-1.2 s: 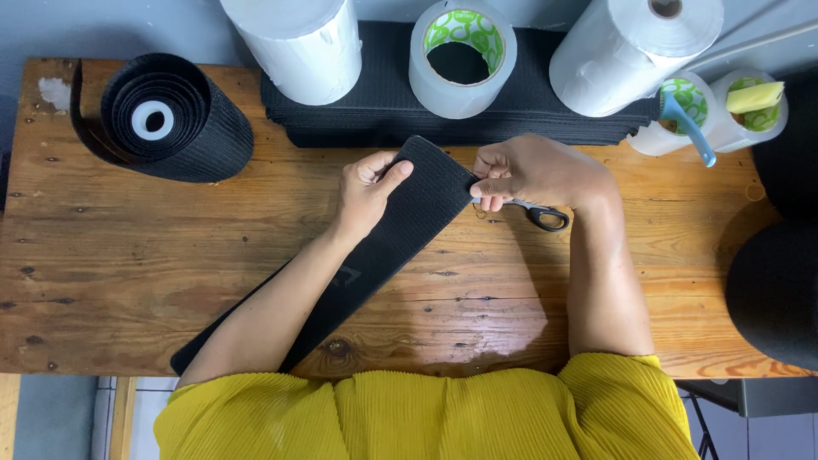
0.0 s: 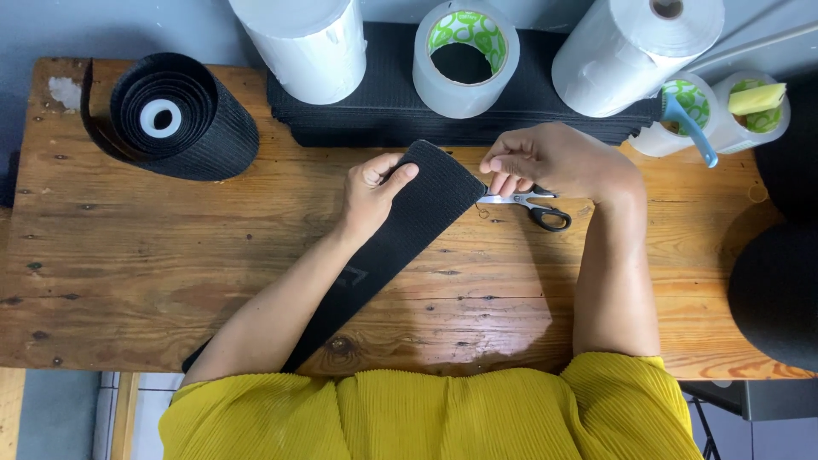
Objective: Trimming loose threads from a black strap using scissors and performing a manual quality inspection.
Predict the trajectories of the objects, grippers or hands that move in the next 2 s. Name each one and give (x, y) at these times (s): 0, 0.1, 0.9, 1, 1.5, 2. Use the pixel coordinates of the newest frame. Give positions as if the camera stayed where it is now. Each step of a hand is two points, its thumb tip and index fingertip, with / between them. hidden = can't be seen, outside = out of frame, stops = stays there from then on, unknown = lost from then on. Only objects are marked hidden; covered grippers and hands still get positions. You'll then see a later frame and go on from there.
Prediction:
right hand: (490, 166)/(485, 178) (485, 171)/(479, 180) (419, 152)/(419, 151) (417, 150)/(420, 153) stops

